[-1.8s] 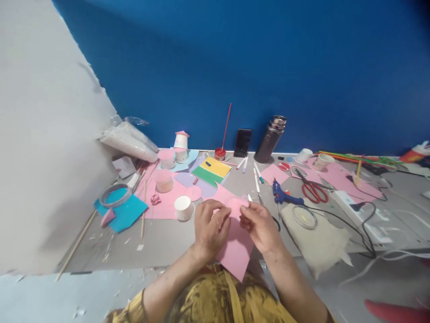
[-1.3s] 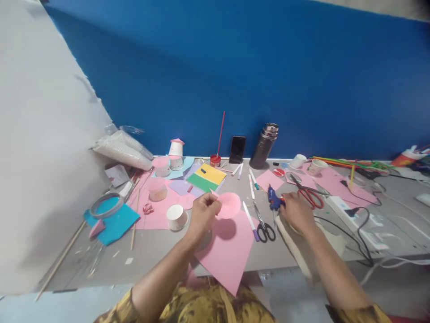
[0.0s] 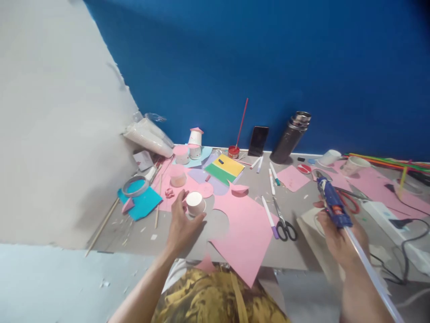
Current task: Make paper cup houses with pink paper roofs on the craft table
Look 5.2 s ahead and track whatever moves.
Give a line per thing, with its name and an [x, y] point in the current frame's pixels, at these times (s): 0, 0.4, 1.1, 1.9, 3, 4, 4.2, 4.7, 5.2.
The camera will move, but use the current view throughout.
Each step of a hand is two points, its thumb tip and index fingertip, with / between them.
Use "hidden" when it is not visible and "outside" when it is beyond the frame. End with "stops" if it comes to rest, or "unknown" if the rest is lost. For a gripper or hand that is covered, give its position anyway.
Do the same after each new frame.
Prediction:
white paper cup: [195, 204] [201, 204] [247, 218] [246, 219] [243, 216] [238, 213] stops
blue hot glue gun: [333, 203] [304, 217] [290, 235] [287, 233] [288, 233] [287, 239] [290, 242] [287, 245] [285, 248]
left hand: [201, 210]/[185, 190] [207, 209]/[202, 193] [253, 229]/[252, 205] [251, 229]/[251, 205] [244, 225]/[244, 203] [240, 219]/[238, 200] stops
right hand: [319, 213]/[318, 206] [296, 226]/[292, 222] [288, 251]/[284, 255] [285, 247]/[279, 250] [289, 247]/[279, 249] [286, 254]/[280, 256] [286, 256]/[282, 260] unknown

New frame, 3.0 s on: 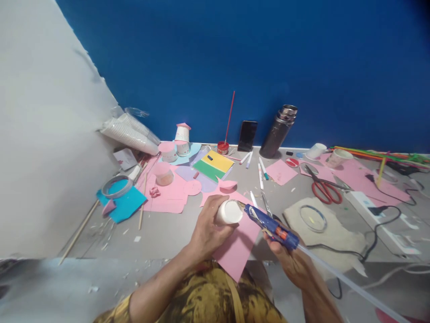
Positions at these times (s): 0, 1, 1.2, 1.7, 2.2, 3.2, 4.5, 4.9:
blue hot glue gun: [271, 227] [271, 233] [273, 235] [271, 238] [269, 242] [265, 245] [270, 243] [272, 241]
left hand: [231, 221]/[230, 199] [226, 216]/[223, 196] [226, 214]/[222, 195] [226, 213]/[221, 196] [226, 213]/[222, 196] [226, 214]/[225, 197] [235, 224]/[234, 204] [235, 225]/[235, 205]
right hand: [271, 241]/[264, 243] [269, 248]/[265, 250] [269, 250]/[267, 254] unknown

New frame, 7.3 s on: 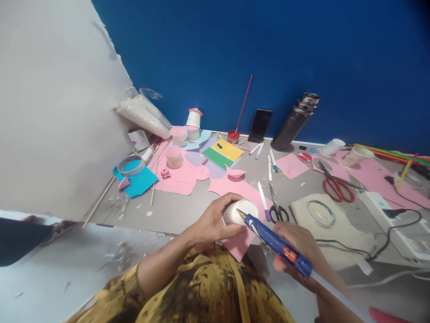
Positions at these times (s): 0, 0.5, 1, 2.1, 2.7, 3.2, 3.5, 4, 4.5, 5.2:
pink paper cone roof: [236, 174] [236, 174] [236, 174] [244, 173] [229, 187] [227, 191] [228, 193] [224, 193] stops
white paper cup: [241, 214] [239, 211] [231, 198] [226, 195] [220, 202] stops
blue hot glue gun: [277, 244] [287, 244] [293, 179] stops
left hand: [245, 229]/[244, 204] [244, 227]/[242, 200] [234, 208]/[231, 189] [227, 208]/[226, 185] [222, 185]/[216, 192] [220, 190]/[213, 196] [221, 191]/[214, 199] [218, 192]/[213, 198] [223, 209]/[215, 174] [223, 205]/[217, 174]
right hand: [276, 271]/[277, 253] [289, 273]/[288, 258] [294, 185]/[297, 183] [253, 172]/[253, 180] [238, 185]/[241, 188] [234, 186]/[236, 186] [238, 187]/[239, 183] [223, 198]/[220, 184] [221, 198]/[219, 184] [217, 197]/[214, 190]

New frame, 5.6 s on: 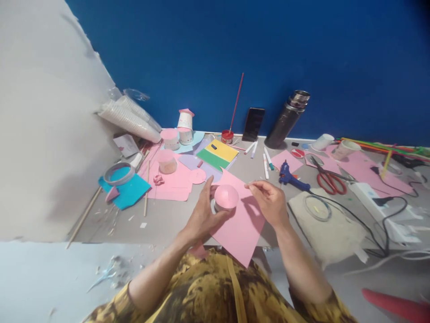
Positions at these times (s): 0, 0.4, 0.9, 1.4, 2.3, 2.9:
pink paper cone roof: [226, 196] [218, 182] [220, 180] [218, 185] [228, 193] [221, 202]
white paper cup: [224, 208] [232, 197] [235, 202] [229, 211] [226, 224] [219, 235]
left hand: [229, 211]/[212, 178] [227, 196]/[217, 174] [203, 163]/[222, 163] [199, 174]/[229, 182] [216, 216]/[216, 206] [218, 232]/[214, 198]
right hand: [250, 185]/[247, 188] [244, 203]/[241, 189] [251, 194]/[241, 194] [246, 200]/[238, 204] [238, 204]/[232, 193] [234, 212]/[233, 212]

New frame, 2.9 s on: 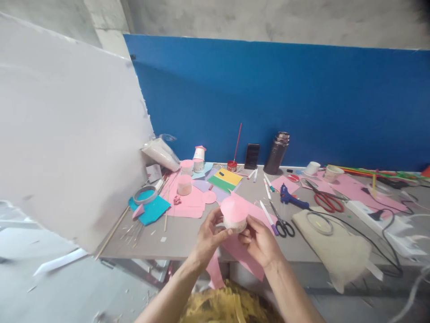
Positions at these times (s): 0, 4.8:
pink paper cone roof: [234, 209] [181, 151]
white paper cup: [236, 225] [183, 160]
left hand: [233, 230]/[228, 208] [187, 162]/[181, 155]

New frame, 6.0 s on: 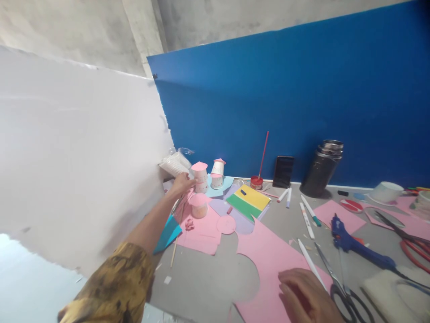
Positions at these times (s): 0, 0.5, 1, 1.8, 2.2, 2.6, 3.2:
white marker with purple cap: [311, 264] [311, 264] [311, 259] [322, 242] [309, 258] [316, 272] [300, 284]
large pink paper sheet with cutouts: [274, 269] [274, 269] [287, 299] [277, 296] [267, 319] [261, 268] [263, 280]

